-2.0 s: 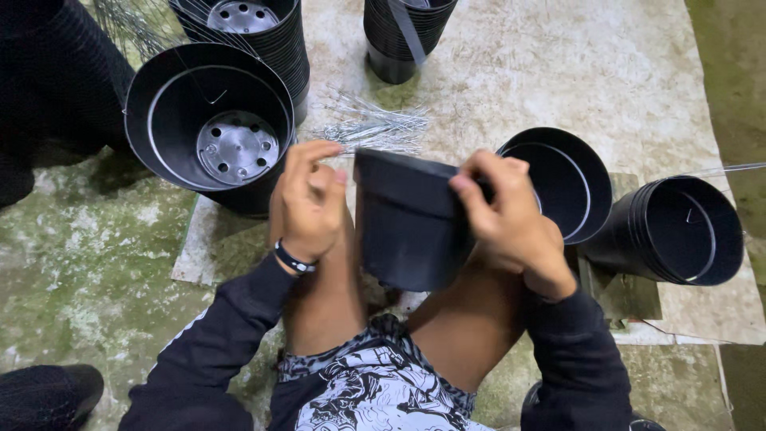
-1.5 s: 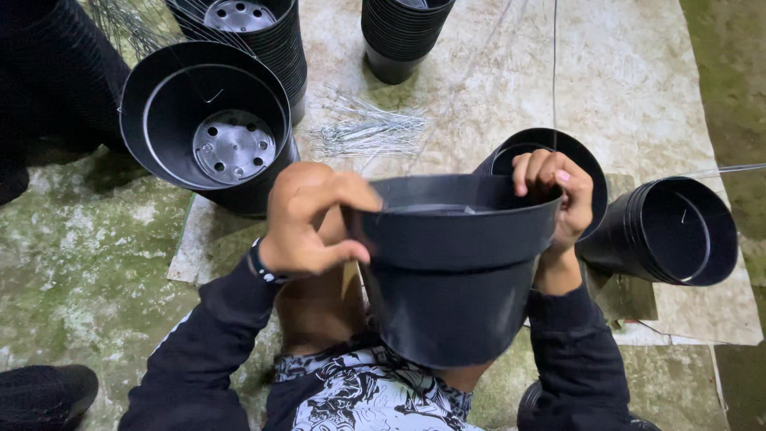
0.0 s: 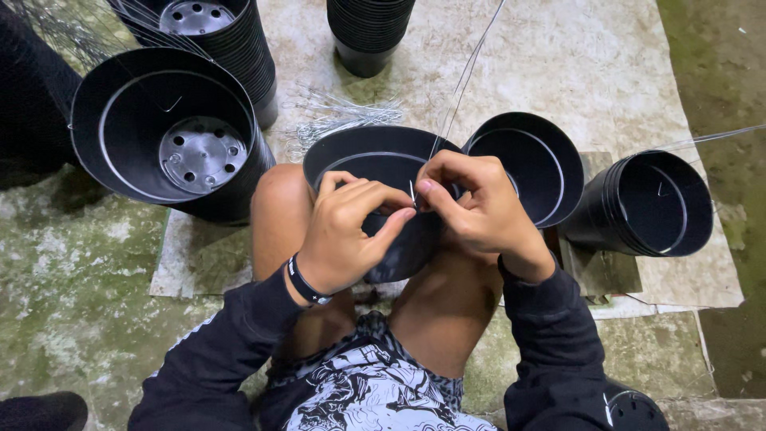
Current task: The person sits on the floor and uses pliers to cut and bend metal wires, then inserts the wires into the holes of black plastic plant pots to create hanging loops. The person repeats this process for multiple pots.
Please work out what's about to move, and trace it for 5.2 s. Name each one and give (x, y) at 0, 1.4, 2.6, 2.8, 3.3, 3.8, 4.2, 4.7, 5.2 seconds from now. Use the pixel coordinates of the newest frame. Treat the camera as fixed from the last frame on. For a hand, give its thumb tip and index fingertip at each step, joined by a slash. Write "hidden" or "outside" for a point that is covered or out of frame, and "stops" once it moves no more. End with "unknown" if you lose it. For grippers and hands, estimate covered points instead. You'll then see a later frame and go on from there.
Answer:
black plastic plant pot: (385, 198) (388, 203) (396, 202) (397, 202) (397, 211) (400, 206) stops
metal wire hanger: (457, 96) (453, 101) (449, 120) (452, 118) (462, 117) (448, 133) (450, 134) (447, 136) (443, 133)
left hand: (409, 213)/(404, 208) (414, 208)/(415, 203) (497, 7)/(493, 32) outside/(506, 19) outside/(510, 15) outside/(494, 26) (498, 0)/(497, 29) outside/(499, 26) outside/(484, 27)
right hand: (422, 184)/(424, 189) (407, 242)/(427, 205) (432, 232)/(425, 220) (426, 219)/(417, 213) (408, 217)/(415, 212) (430, 244)/(432, 222) (409, 233)/(419, 218) (407, 239)/(414, 233) (408, 233)/(416, 229)

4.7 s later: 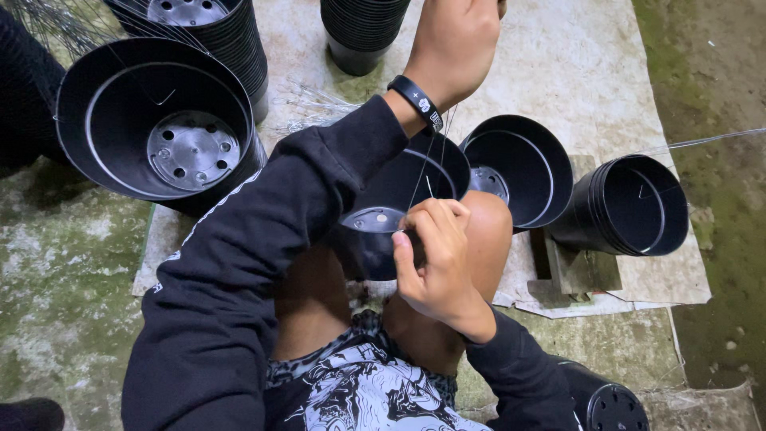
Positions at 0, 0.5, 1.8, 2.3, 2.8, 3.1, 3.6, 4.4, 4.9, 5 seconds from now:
black plastic plant pot: (393, 204) (395, 204) (426, 95) (405, 134) outside outside (655, 208) (624, 206) stops
metal wire hanger: (438, 136) (434, 134) (395, 36) (552, 94) (717, 155) outside (691, 153) hidden hidden hidden
left hand: outside/(490, 30) (479, 1)/(475, 30) unknown
right hand: (397, 238)/(405, 233) (398, 232)/(407, 228) (424, 191)/(411, 169) (404, 229)/(373, 207) (590, 212)/(591, 173) (646, 256)/(666, 228) (598, 229)/(604, 235) (597, 217)/(611, 210) (490, 209)/(489, 187) (478, 211)/(475, 189)

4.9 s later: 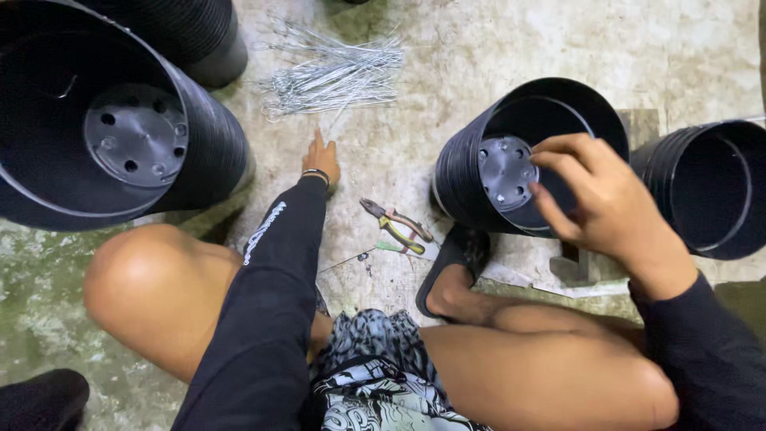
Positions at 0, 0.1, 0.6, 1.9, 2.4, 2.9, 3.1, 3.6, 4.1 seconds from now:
metal wire hanger: (337, 117) (339, 122) (384, 113) (457, 114) (421, 74) (394, 22) (396, 26) (378, 41) (381, 64)
left hand: (337, 158)/(337, 136) (338, 155)/(336, 137) (395, 111)/(392, 99) (460, 129)/(455, 116) (438, 112)/(446, 108) (448, 116)/(451, 108) (449, 115)/(456, 108) (451, 115)/(457, 121) (438, 111)/(444, 116)
right hand: (540, 186)/(542, 158) (523, 187)/(522, 160) (501, 167)/(500, 146) (480, 104)/(475, 96) (470, 156)/(463, 140) (476, 165)/(455, 150) (478, 165)/(459, 152) (477, 165)/(455, 152) (466, 174)/(454, 158)

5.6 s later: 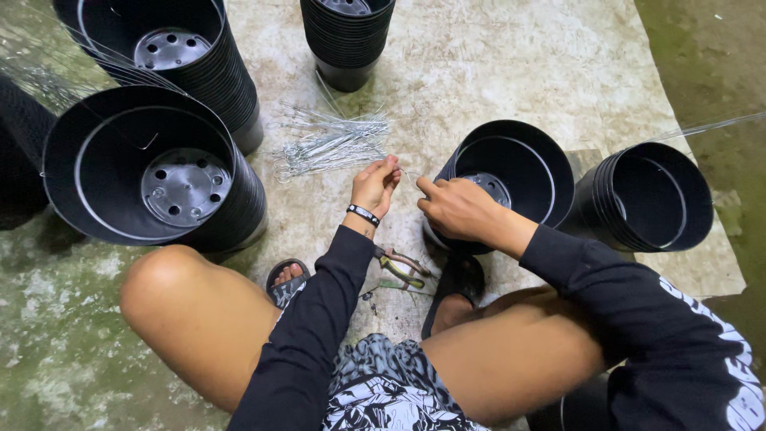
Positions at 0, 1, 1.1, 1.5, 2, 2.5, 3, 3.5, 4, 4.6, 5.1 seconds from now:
metal wire hanger: (373, 146) (372, 117) (369, 120) (362, 138) (364, 166) (373, 184) (431, 165) (447, 185) (451, 181) (440, 180) (390, 206)
left hand: (391, 155)/(395, 156) (329, 60)/(332, 63) (323, 57)/(325, 60) (310, 63)/(311, 66) (317, 74)/(319, 80) (343, 88)/(343, 91) (432, 162)/(428, 161) (445, 186)/(444, 181) (451, 182)/(447, 180) (440, 186)/(437, 186) (390, 208)/(387, 207)
right hand: (432, 217)/(435, 209) (433, 219)/(442, 208) (433, 224)/(441, 212) (440, 241)/(441, 231) (428, 267)/(429, 254) (433, 315)/(424, 290) (457, 177)/(458, 157) (457, 189)/(458, 178) (459, 180)/(462, 173) (446, 184)/(450, 180) (401, 224)/(406, 209)

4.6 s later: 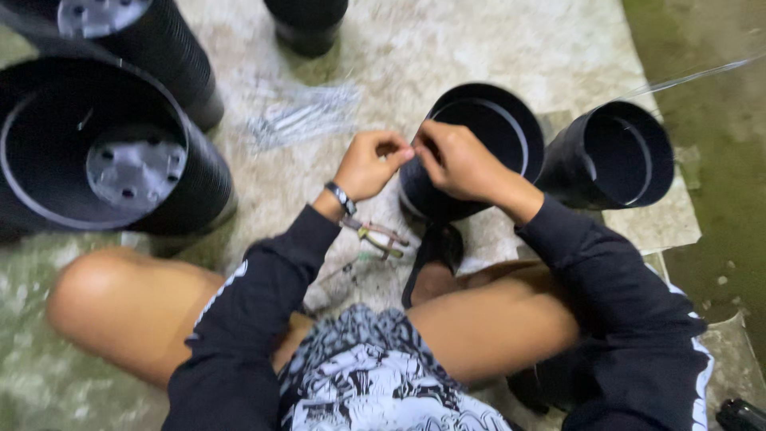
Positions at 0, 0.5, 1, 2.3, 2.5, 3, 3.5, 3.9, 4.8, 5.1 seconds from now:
metal wire hanger: (410, 146) (362, 177) (331, 220) (324, 225) (323, 225) (327, 227) (328, 228) (326, 229) (323, 220) (318, 224)
pliers with yellow and red handles: (373, 235) (373, 235) (360, 238) (341, 240) (340, 239) (343, 241) (342, 242) (339, 242) (336, 231) (345, 232)
left hand: (411, 153)/(409, 153) (362, 179)/(360, 178) (334, 218)/(333, 219) (325, 223)/(324, 224) (325, 222)/(324, 224) (330, 225)/(327, 226) (331, 226)/(328, 227) (328, 227)/(326, 228) (322, 217)/(327, 220) (324, 218)/(324, 219)
right hand: (417, 150)/(421, 146) (375, 194)/(379, 179) (368, 258)/(374, 232) (339, 249)/(328, 246) (336, 248)/(327, 243) (333, 246)/(334, 249) (330, 250)/(336, 248) (327, 252)/(335, 249) (332, 236)/(341, 231) (330, 237)/(337, 238)

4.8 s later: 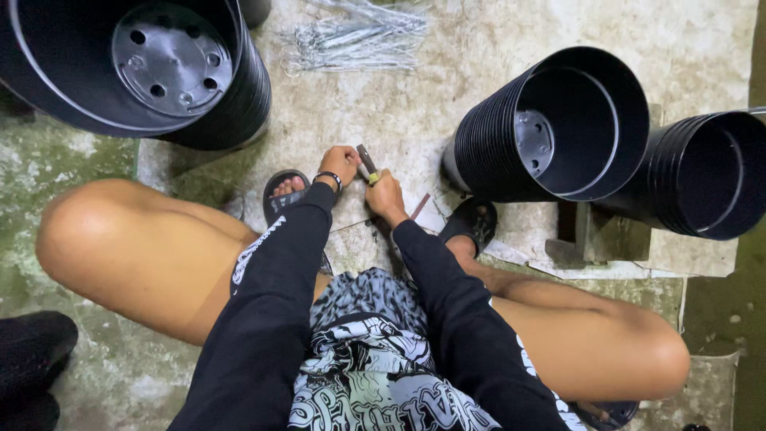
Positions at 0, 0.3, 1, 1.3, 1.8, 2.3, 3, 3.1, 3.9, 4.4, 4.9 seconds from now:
metal wire hanger: (358, 158) (352, 161) (389, 140) (421, 118) (413, 130) (420, 133) (415, 149) (414, 152) (402, 160) stops
pliers with yellow and red handles: (372, 175) (382, 178) (410, 195) stops
left hand: (358, 154)/(361, 158) (359, 156)/(358, 156) (391, 143)/(390, 141) (422, 123)/(420, 123) (458, 128)/(455, 125) (462, 131)/(457, 129) (470, 151)/(465, 150) (466, 155)/(461, 154) (457, 167)/(454, 164) stops
right hand: (364, 177)/(374, 174) (362, 179)/(368, 181) (393, 145)/(395, 140) (436, 124)/(434, 120) (484, 128)/(487, 123) (486, 133)/(491, 131) (480, 153)/(480, 170) (476, 159)/(480, 178) (473, 164)/(467, 188) (465, 173)/(463, 195) (458, 172)/(466, 195)

